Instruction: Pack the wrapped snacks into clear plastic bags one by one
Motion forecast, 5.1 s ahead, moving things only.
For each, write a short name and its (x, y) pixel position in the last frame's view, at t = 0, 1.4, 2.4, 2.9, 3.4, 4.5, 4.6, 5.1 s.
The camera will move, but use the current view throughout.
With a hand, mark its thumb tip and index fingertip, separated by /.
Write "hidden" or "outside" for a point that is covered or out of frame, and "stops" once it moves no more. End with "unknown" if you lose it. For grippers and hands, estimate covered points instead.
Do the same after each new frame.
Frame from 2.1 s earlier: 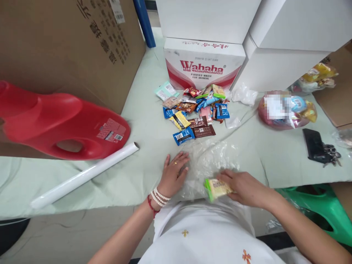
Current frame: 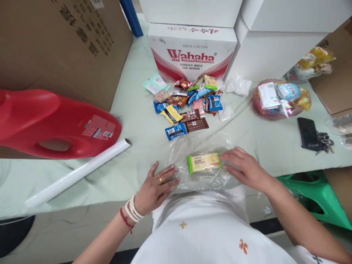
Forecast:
yellow cracker packet with green ends: (204, 162) (204, 162) (206, 163) (200, 166) (199, 168) (197, 166) (198, 166) (201, 167)
clear plastic sheet: (201, 161) (198, 162) (200, 156) (197, 165) (197, 169) (197, 168) (198, 168) (200, 169)
left hand: (169, 187)/(180, 182) (169, 185)/(178, 176) (202, 167)/(206, 161) (163, 162)/(170, 163) (173, 172)/(168, 179) (197, 165)/(193, 168) (194, 164)/(193, 169) (196, 165)/(188, 156)
right hand: (225, 169)/(215, 160) (225, 187)/(220, 186) (206, 142)/(204, 144) (214, 174)/(199, 171) (213, 176)/(199, 172) (204, 172)/(197, 170) (199, 178)/(195, 167) (199, 187)/(196, 167)

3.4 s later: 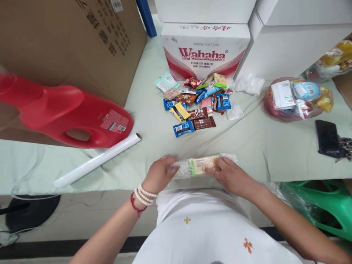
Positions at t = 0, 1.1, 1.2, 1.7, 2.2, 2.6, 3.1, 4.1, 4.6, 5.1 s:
yellow cracker packet with green ends: (203, 165) (202, 163) (203, 163) (205, 164) (280, 117) (285, 92) stops
clear plastic sheet: (201, 166) (202, 165) (203, 165) (204, 166) (278, 117) (285, 92) stops
clear plastic sheet: (235, 113) (235, 113) (235, 113) (235, 113) (235, 113) (235, 113) (235, 113) (224, 146) (215, 149) (216, 149)
left hand: (179, 167)/(173, 173) (202, 162)/(198, 165) (199, 162)/(198, 166) (200, 162)/(193, 153) (187, 156)/(179, 156) (183, 159)/(177, 159) (186, 159)/(180, 161) (217, 140)/(207, 139) (200, 144)/(194, 139) (199, 137)/(195, 145)
right hand: (217, 175)/(203, 170) (208, 169)/(202, 167) (203, 175)/(200, 165) (203, 184)/(201, 164) (291, 113)/(292, 99) (281, 81)/(279, 81) (258, 92)/(253, 87) (242, 154)/(238, 153) (228, 133)/(231, 136) (233, 131)/(235, 133)

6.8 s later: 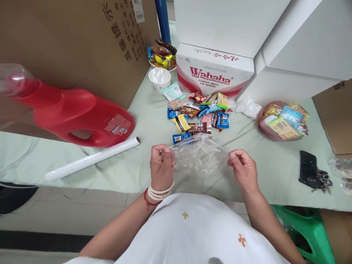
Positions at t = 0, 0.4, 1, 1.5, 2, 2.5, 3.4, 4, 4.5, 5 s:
clear plastic sheet: (200, 155) (206, 158) (212, 167) (207, 172) (214, 174) (218, 168) (217, 172) (217, 172) (217, 172) (214, 160)
light blue snack packet: (210, 109) (210, 109) (210, 109) (210, 109) (210, 109) (210, 109) (225, 155) (212, 164) stops
left hand: (168, 148)/(167, 151) (190, 168)/(190, 149) (195, 149)/(195, 155) (179, 151)/(176, 151) (195, 167)/(203, 160) (199, 174)/(204, 169) (200, 167)/(201, 152) (198, 166)/(202, 152) (178, 183)/(192, 173) (190, 152)/(186, 147)
right hand: (232, 155)/(231, 158) (226, 163)/(227, 167) (239, 163)/(239, 155) (229, 155)/(232, 159) (231, 164)/(230, 154) (242, 136)/(243, 138) (228, 146)/(219, 144) (212, 170)/(208, 156) (231, 199)/(225, 195) (235, 149)/(235, 152)

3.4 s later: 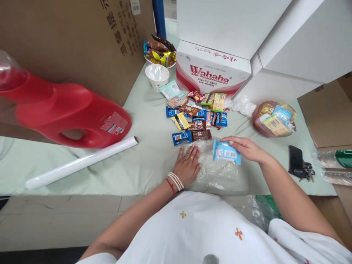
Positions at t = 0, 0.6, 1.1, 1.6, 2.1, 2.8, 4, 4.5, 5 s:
clear plastic sheet: (219, 169) (219, 169) (219, 169) (215, 157) (218, 158) (222, 159) (219, 155) (252, 140) (265, 111)
light blue snack packet: (226, 152) (212, 161) (213, 162) (213, 162) (214, 160) (213, 159) (217, 156) (253, 140) (266, 110)
left hand: (201, 164)/(201, 150) (199, 163)/(202, 150) (180, 181)/(193, 171) (190, 150)/(186, 145) (205, 164)/(212, 160) (209, 147)/(201, 134) (211, 158)/(208, 153) (218, 161)/(213, 148) (190, 167)/(183, 161)
right hand: (229, 142)/(220, 142) (213, 166)/(208, 153) (232, 193)/(226, 190) (233, 145)/(234, 149) (219, 141)/(214, 142) (215, 172)/(204, 168) (223, 160)/(217, 158) (256, 143)/(256, 135) (273, 104)/(271, 107)

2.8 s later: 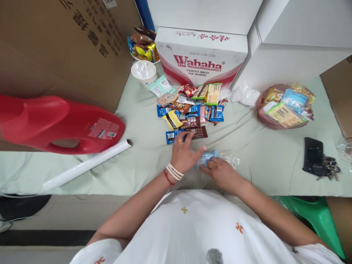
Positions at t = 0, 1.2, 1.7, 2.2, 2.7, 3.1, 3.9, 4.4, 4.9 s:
clear plastic sheet: (216, 159) (211, 156) (248, 138) (271, 98) hidden hidden hidden hidden hidden
light blue snack packet: (208, 158) (210, 156) (248, 138) (272, 98) (275, 95) stops
clear plastic sheet: hidden hidden hidden hidden (229, 92) (236, 91) (237, 118) (213, 150) (217, 153)
left hand: (201, 146)/(193, 133) (207, 157)/(203, 152) (207, 164)/(203, 148) (181, 169)/(175, 162) (177, 167)/(174, 165) (173, 170)/(171, 170) (186, 161)/(186, 163) (201, 152)/(197, 154) (213, 161)/(211, 151)
right hand: (210, 172)/(199, 168) (217, 160)/(210, 158) (254, 140)/(255, 131) (282, 88)/(279, 93) (231, 89)/(228, 82) (238, 98)/(239, 88) (247, 124)/(251, 128) (233, 153)/(234, 156) (227, 151)/(230, 156)

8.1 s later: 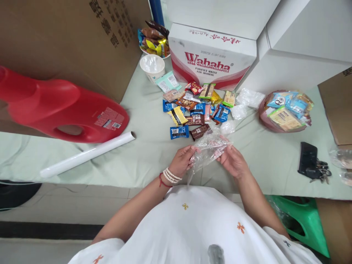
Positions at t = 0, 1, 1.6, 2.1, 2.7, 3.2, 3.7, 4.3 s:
clear plastic sheet: (208, 148) (210, 147) (210, 156) (212, 155) (214, 160) (211, 160) (210, 164) (213, 160)
left hand: (196, 145)/(200, 153) (206, 159)/(202, 164) (201, 172)/(198, 164) (201, 175)/(197, 177) (203, 175)/(199, 175) (203, 175)/(198, 176) (196, 175)/(189, 175) (202, 169)/(204, 144)
right hand: (227, 146)/(221, 139) (224, 154)/(218, 152) (223, 160)/(224, 162) (227, 161)/(228, 163) (219, 185)/(219, 175) (204, 180)/(205, 175) (218, 166)/(218, 170) (217, 171)/(219, 171)

